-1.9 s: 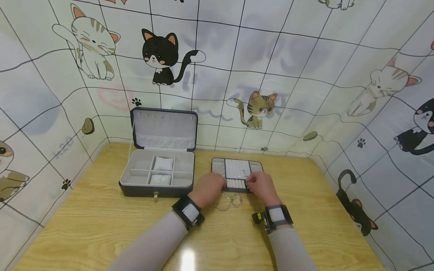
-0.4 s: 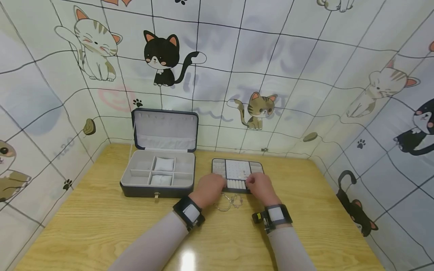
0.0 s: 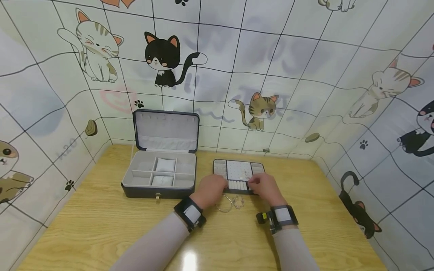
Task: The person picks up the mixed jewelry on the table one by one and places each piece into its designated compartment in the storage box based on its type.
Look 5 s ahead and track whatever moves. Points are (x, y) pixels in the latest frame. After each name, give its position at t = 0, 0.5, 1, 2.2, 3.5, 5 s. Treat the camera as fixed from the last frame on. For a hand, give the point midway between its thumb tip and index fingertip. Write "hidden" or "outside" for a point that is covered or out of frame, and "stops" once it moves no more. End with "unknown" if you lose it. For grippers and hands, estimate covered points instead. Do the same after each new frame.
right hand: (252, 184) (270, 184) (283, 192) (283, 201) (278, 194) (272, 180)

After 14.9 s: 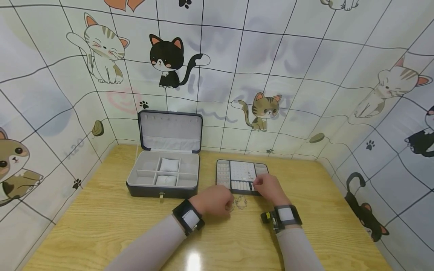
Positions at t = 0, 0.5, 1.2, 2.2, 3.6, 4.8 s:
thin silver bangle: (231, 205) (231, 204) (233, 203) (233, 202) (218, 180) (194, 170)
left hand: (229, 212) (227, 209) (229, 209) (229, 207) (215, 180) (196, 167)

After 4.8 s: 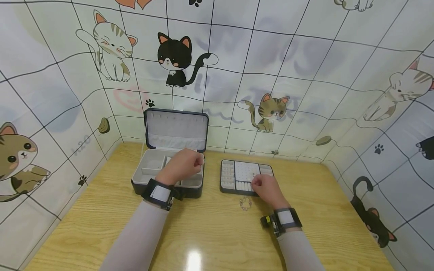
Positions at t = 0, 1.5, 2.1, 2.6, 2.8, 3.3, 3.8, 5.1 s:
thin silver bangle: (199, 170) (196, 175) (197, 177) (197, 179) (197, 180) (195, 181) (195, 181) hidden
left hand: (202, 167) (195, 171) (195, 176) (193, 181) (194, 181) (192, 181) (191, 181) (195, 182)

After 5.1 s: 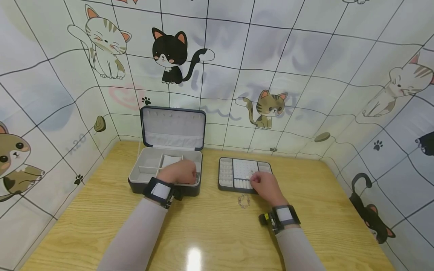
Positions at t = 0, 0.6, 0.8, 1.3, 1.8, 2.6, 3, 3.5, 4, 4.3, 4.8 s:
left hand: (193, 181) (195, 179) (195, 177) (202, 170) (210, 169) (224, 184) (225, 188) (225, 191) stops
right hand: (254, 183) (254, 183) (254, 183) (253, 183) (248, 188) (247, 198) (248, 200) (249, 202) (245, 200) stops

